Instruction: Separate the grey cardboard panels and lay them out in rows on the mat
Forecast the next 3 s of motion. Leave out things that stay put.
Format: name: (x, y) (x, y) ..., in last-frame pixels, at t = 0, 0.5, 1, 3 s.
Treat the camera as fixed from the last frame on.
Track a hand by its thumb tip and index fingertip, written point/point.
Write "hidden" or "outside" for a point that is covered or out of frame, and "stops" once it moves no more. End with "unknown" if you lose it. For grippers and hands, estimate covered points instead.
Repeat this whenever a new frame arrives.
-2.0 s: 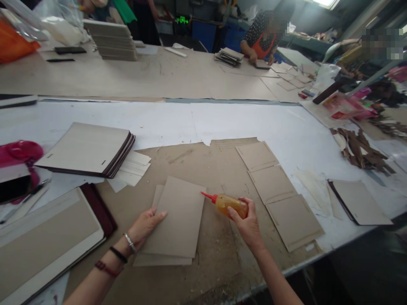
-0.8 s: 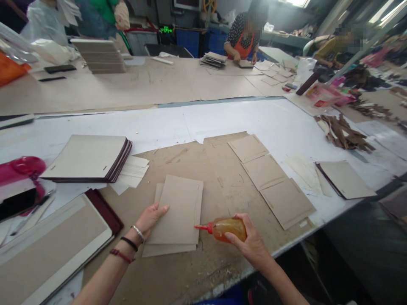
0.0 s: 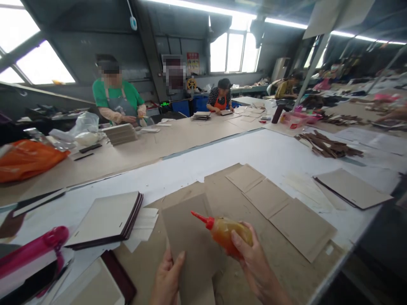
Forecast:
glue bottle with red nozzle: (230, 235) (222, 234) (205, 257) (238, 243)
grey cardboard panel: (191, 246) (194, 250) (188, 227) (159, 208)
left hand: (185, 251)/(182, 237) (188, 258)/(185, 245) (193, 256)/(188, 244) (162, 226)/(159, 217)
right hand: (234, 230)/(238, 224) (225, 231)/(233, 222) (213, 251)/(218, 236) (241, 237)/(245, 230)

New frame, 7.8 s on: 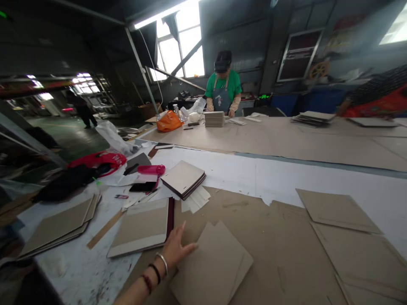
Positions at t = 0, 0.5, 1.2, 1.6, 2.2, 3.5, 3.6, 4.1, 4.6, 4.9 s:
grey cardboard panel: (211, 264) (211, 264) (198, 280) (198, 280) (205, 261) (177, 277) (173, 280) (172, 296) outside (173, 301)

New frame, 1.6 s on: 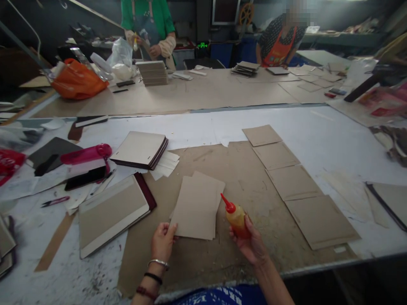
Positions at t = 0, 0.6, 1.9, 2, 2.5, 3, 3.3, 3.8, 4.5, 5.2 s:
glue bottle with red nozzle: (238, 220) (248, 225) (270, 226) (273, 225) (276, 226) (271, 240) (264, 253) (256, 271) (288, 220) (282, 203)
grey cardboard panel: (196, 208) (196, 194) (181, 209) (180, 210) (185, 217) (187, 222) (189, 217) (190, 212) (192, 224) (183, 218)
left hand: (178, 222)/(172, 228) (167, 205)/(168, 204) (174, 215)/(175, 211) (171, 216)/(172, 214) (171, 219)/(169, 221) (173, 219)/(172, 215) (175, 216)/(174, 211) (179, 213)/(179, 207) (172, 208)/(172, 198) (164, 191)/(168, 183)
right hand: (244, 218)/(238, 215) (260, 224)/(250, 219) (271, 228)/(286, 218) (273, 227)/(290, 217) (276, 230)/(295, 219) (273, 243)/(288, 231) (268, 257)/(281, 241) (260, 275)/(269, 256) (294, 221)/(302, 211) (285, 204)/(295, 191)

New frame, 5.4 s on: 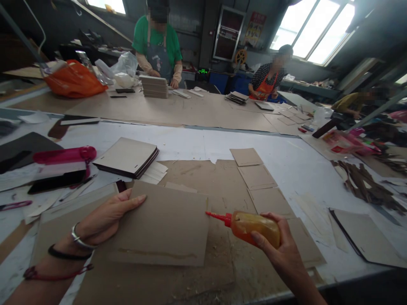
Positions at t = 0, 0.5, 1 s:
glue bottle with red nozzle: (254, 229) (259, 201) (218, 224)
grey cardboard panel: (165, 225) (171, 232) (188, 252)
left hand: (148, 199)/(153, 192) (158, 208)/(160, 202) (170, 228)/(178, 215)
right hand: (255, 230)/(264, 216) (270, 203)/(263, 200) (221, 224)/(231, 209)

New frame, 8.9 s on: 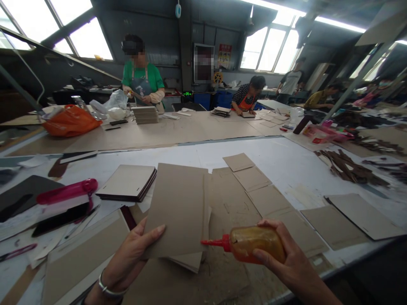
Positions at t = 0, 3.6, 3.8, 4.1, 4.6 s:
glue bottle with red nozzle: (254, 244) (214, 222) (234, 224) (241, 234) (238, 240)
grey cardboard panel: (179, 210) hidden (170, 201) (160, 199) (163, 200)
right hand: (257, 245)/(260, 227) (222, 215)/(225, 206) (235, 222)/(242, 213) (243, 232)/(252, 222) (242, 239)/(250, 227)

